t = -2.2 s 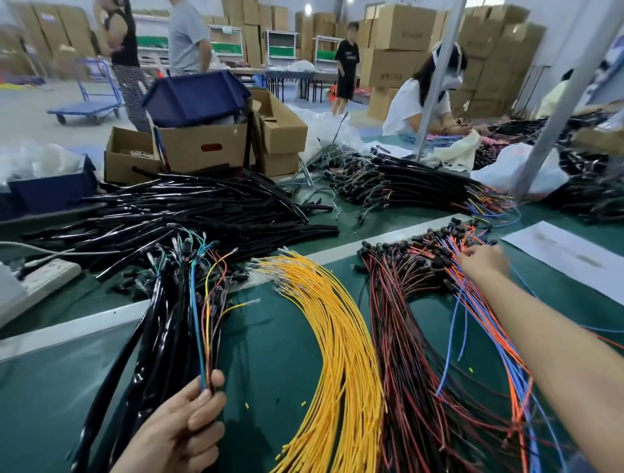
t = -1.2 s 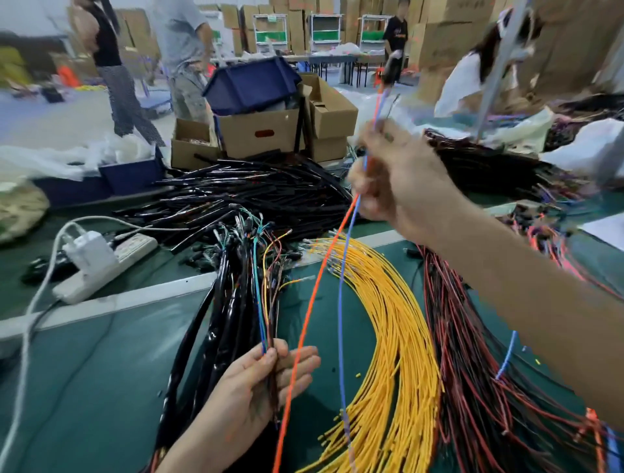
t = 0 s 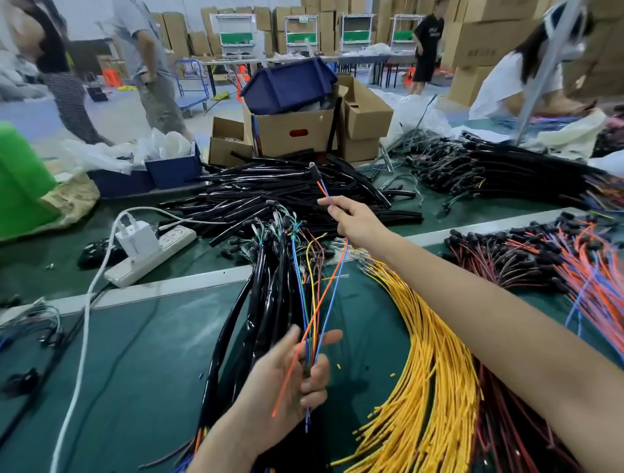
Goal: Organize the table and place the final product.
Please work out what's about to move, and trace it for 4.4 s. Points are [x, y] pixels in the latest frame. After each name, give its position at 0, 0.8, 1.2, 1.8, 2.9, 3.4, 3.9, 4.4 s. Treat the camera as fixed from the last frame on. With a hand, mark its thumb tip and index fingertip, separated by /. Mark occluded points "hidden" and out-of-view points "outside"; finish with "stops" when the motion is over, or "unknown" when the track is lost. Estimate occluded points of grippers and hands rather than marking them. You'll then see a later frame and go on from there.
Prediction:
multicolored wire bundle: [309, 317] [364, 282] [373, 286] [386, 291] [389, 295] [388, 298] [386, 294] [384, 291]
black plastic sleeve: hidden hidden hidden hidden hidden [280, 161] [264, 200] [225, 346]
left hand: [303, 329]/[345, 340] [275, 311]/[288, 308] [297, 296]/[306, 284] [327, 291]/[330, 275] [310, 207]/[310, 204] [265, 192]/[285, 183] [264, 280]/[277, 212] [307, 351]/[309, 325]
right hand: [334, 208]/[321, 203] [300, 320]/[290, 309] [315, 313]/[308, 290] [327, 303]/[320, 282] [341, 301]/[331, 291] [332, 311]/[324, 299] [330, 311]/[322, 296] [334, 307]/[328, 294]

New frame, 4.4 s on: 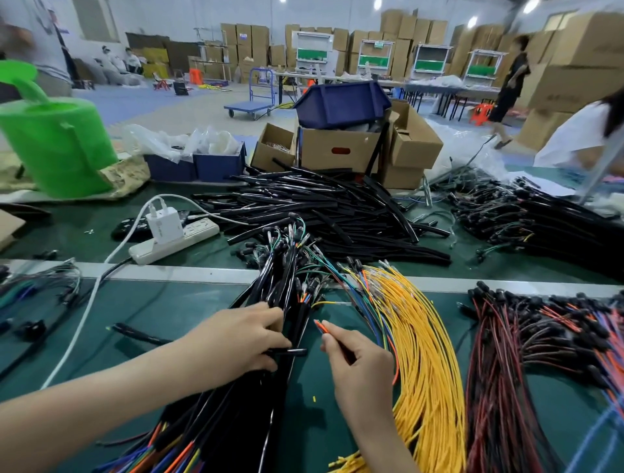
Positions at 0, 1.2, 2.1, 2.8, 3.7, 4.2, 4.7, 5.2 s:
multicolored wire bundle: [380, 332] [370, 315] [365, 310] [368, 316] [366, 313] [366, 313] [366, 311] [375, 330]
black plastic sleeve: [205, 346] [205, 353] [210, 360] [248, 323] [219, 340] [206, 343] [208, 346] [214, 370]
left hand: [284, 374]/[294, 346] [305, 333]/[318, 332] [315, 337]/[317, 323] [318, 337]/[333, 328] [312, 343]/[328, 336] [311, 348]/[328, 347] [311, 362]/[318, 366] [331, 368]/[325, 366]
right hand: [324, 335]/[320, 320] [318, 337]/[317, 327] [329, 331]/[326, 325] [328, 339]/[324, 350] [326, 341]/[321, 340] [317, 349]/[318, 347] [330, 356]/[332, 350] [325, 339]/[318, 355]

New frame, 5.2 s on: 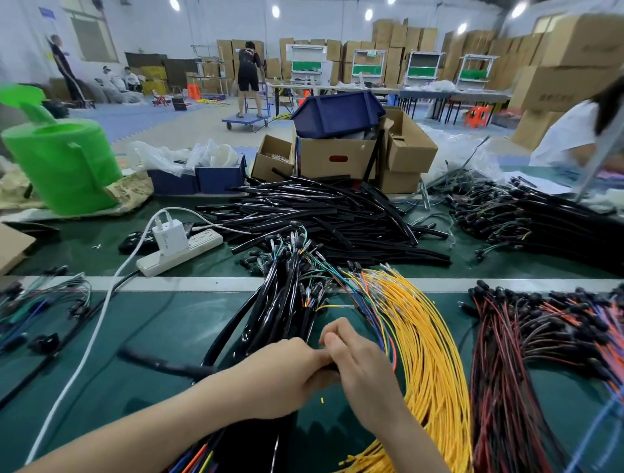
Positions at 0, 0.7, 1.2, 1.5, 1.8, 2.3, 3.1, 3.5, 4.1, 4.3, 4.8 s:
multicolored wire bundle: [378, 330] [294, 303] [275, 306] [285, 324] [295, 332] [299, 355] [280, 362] [294, 362] [307, 353] [302, 362] [292, 347]
black plastic sleeve: [224, 375] [165, 358] [160, 352] [170, 366] [157, 375] [159, 386] [169, 395] [169, 399] [163, 397] [169, 396] [282, 354]
left hand: [337, 368]/[331, 368] [254, 320]/[233, 353] [247, 316]/[232, 350] [261, 335]/[244, 364] [262, 334]/[239, 358] [266, 348]/[244, 374] [288, 364]/[286, 388] [286, 365]/[258, 384] [277, 364]/[249, 376] [288, 370]/[256, 379] [192, 386]/[199, 393]
right hand: [330, 339]/[324, 356] [318, 256]/[321, 265] [269, 268]/[284, 301] [288, 281]/[318, 313] [290, 306]/[287, 326] [270, 340]/[292, 351] [283, 346]/[263, 339] [296, 326]/[300, 335] [299, 371]/[314, 353] [300, 355]/[305, 346] [362, 321]/[379, 318]

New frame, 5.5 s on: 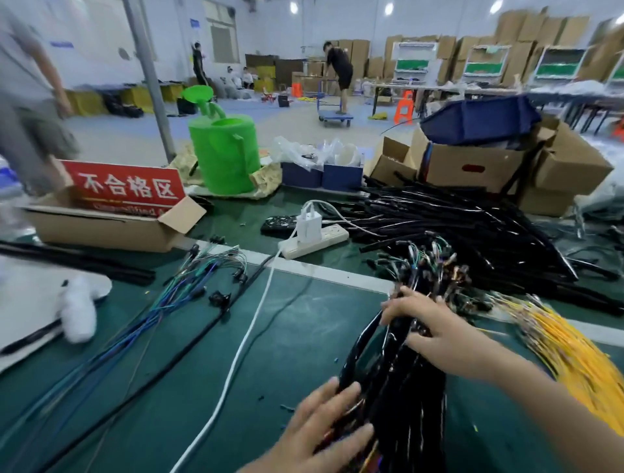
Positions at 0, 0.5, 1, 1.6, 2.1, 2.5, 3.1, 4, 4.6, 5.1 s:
blue and green wire bundle: [161, 307] [160, 294] [140, 273] [151, 236] [184, 240] [317, 310] [454, 300] [480, 334] [467, 334] [465, 326]
yellow wire: hidden hidden hidden hidden hidden hidden hidden hidden [503, 314] [479, 322]
left hand: [360, 448]/[383, 414] [161, 309]/[162, 307] [145, 262]/[145, 266] [163, 206]/[179, 205] [201, 218]/[221, 223] [329, 290]/[345, 296] [340, 338]/[357, 354] [441, 358]/[467, 366] [438, 360]/[456, 377] [435, 366]/[457, 382]
right hand: [406, 331]/[380, 322] [383, 347]/[366, 340] [385, 348]/[368, 339] [385, 347]/[368, 338] [378, 347]/[367, 331] [422, 273]/[388, 273] [526, 251]/[517, 259] [558, 359]/[556, 364] [553, 218]/[541, 224] [514, 224]/[511, 225]

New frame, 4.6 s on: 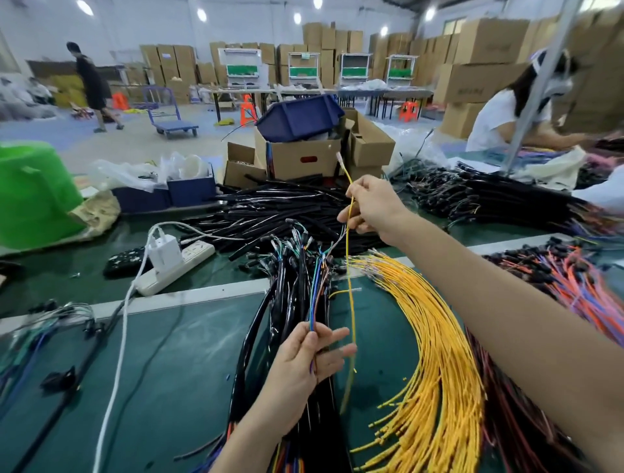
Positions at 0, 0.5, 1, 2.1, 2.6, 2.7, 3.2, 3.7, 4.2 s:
yellow wire: [348, 273] [336, 286] [325, 279] [322, 297] [321, 296] [321, 296] [317, 305] [324, 295] [320, 294]
red and black wire pair: hidden hidden hidden hidden [440, 236] [431, 247] [365, 327] [332, 281] [325, 290]
left hand: [313, 331]/[329, 339] [313, 337]/[332, 342] [323, 342]/[335, 339] [326, 344]/[339, 341] [329, 346]/[341, 341] [329, 347]/[340, 342] [328, 344]/[338, 341] [333, 348]/[347, 332] [326, 347]/[341, 334]
right hand: [356, 189]/[350, 196] [336, 200]/[334, 202] [338, 216]/[334, 208] [457, 263]/[453, 261] [437, 145]/[438, 147] unknown

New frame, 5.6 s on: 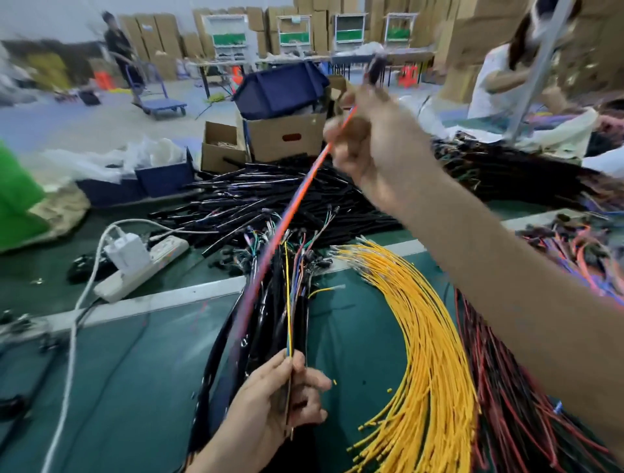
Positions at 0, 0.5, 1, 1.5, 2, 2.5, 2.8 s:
blue and green wire bundle: [292, 317] [296, 325] [293, 316] [318, 271] [355, 277] [378, 290] [380, 288]
orange and blue wire pair: [291, 215] [309, 318] [306, 300] [371, 259] [402, 268] [415, 254] [416, 252]
left hand: [300, 360]/[299, 371] [302, 368]/[321, 352] [302, 364]/[310, 368] [301, 261]/[305, 279] [335, 261]/[343, 254] [303, 211]/[314, 207] [312, 192]/[317, 187]
right hand: [359, 88]/[348, 101] [328, 219]/[327, 223] [330, 226]/[341, 219] [290, 274]/[283, 247] [344, 285]/[340, 267] [391, 270]/[384, 271] [389, 266]/[389, 261]

